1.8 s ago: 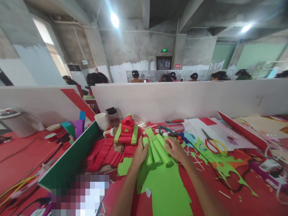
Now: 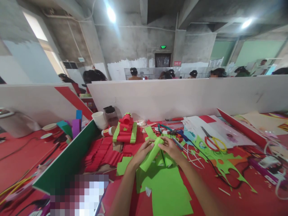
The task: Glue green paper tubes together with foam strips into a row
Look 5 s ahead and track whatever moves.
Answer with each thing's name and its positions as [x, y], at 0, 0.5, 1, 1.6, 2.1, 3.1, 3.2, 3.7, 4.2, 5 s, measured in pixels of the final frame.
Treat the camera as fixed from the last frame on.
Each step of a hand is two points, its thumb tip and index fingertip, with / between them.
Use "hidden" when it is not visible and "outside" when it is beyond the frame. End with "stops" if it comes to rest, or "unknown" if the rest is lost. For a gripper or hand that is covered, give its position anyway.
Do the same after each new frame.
green paper tube: [152, 154] [152, 156] [152, 156] [154, 154] [159, 141] [157, 138] stops
left hand: [155, 144]/[156, 142] [159, 148]/[159, 143] [157, 148]/[157, 140] [159, 152]/[160, 142] [153, 145]/[153, 138] [150, 140]/[145, 133] [150, 140]/[145, 133] [146, 138]/[142, 134] [147, 139]/[142, 134] [148, 139]/[144, 135]
right hand: [159, 145]/[159, 140] [160, 143]/[160, 141] [160, 145]/[158, 142] [159, 150]/[157, 146] [166, 140]/[165, 138] stops

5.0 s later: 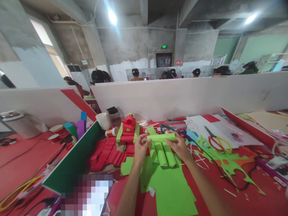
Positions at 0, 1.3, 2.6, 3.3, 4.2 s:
green paper tube: [161, 138] [159, 139] hidden [153, 146] hidden
blue hot glue gun: [188, 137] [188, 137] hidden hidden [186, 129]
left hand: [151, 139]/[147, 135] [155, 141]/[147, 134] [148, 137]/[150, 136] [153, 139]/[157, 141] unknown

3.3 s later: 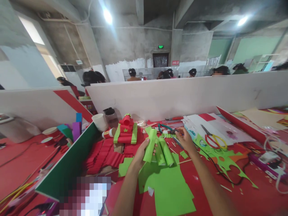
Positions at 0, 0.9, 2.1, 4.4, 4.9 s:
blue hot glue gun: hidden [183, 128] [174, 129] [171, 136] [169, 138]
right hand: [176, 133]/[177, 131] [187, 133]/[187, 132] [175, 138]/[173, 133] [167, 138]/[169, 144] [166, 141]/[166, 144]

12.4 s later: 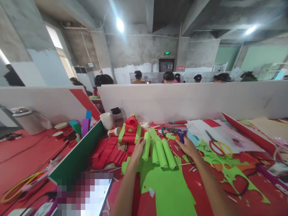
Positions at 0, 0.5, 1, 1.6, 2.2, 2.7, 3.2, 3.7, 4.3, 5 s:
green paper tube: [154, 153] [154, 153] [154, 153] [150, 151] [152, 143] [156, 145] stops
blue hot glue gun: [178, 133] [183, 140] [183, 141] stops
left hand: [146, 139]/[146, 138] [146, 141]/[146, 139] [145, 142]/[145, 139] [142, 141]/[140, 137] [140, 138]/[139, 135] [148, 139]/[146, 134] [149, 139]/[147, 134] stops
right hand: [177, 140]/[179, 142] [184, 146]/[187, 147] [173, 142]/[174, 142] [150, 152]/[152, 141] [154, 144]/[156, 136] [158, 144]/[158, 136] [158, 145]/[159, 134] stops

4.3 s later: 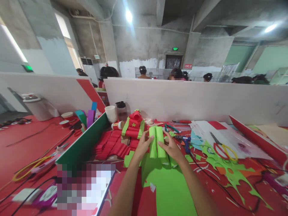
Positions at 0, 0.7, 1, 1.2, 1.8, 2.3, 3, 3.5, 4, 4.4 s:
left hand: [154, 136]/[151, 131] [155, 137]/[152, 130] [156, 137]/[153, 131] [157, 138]/[155, 132] [159, 141]/[158, 133] [159, 141]/[158, 133] [156, 136]/[155, 133] [158, 138]/[157, 134] stops

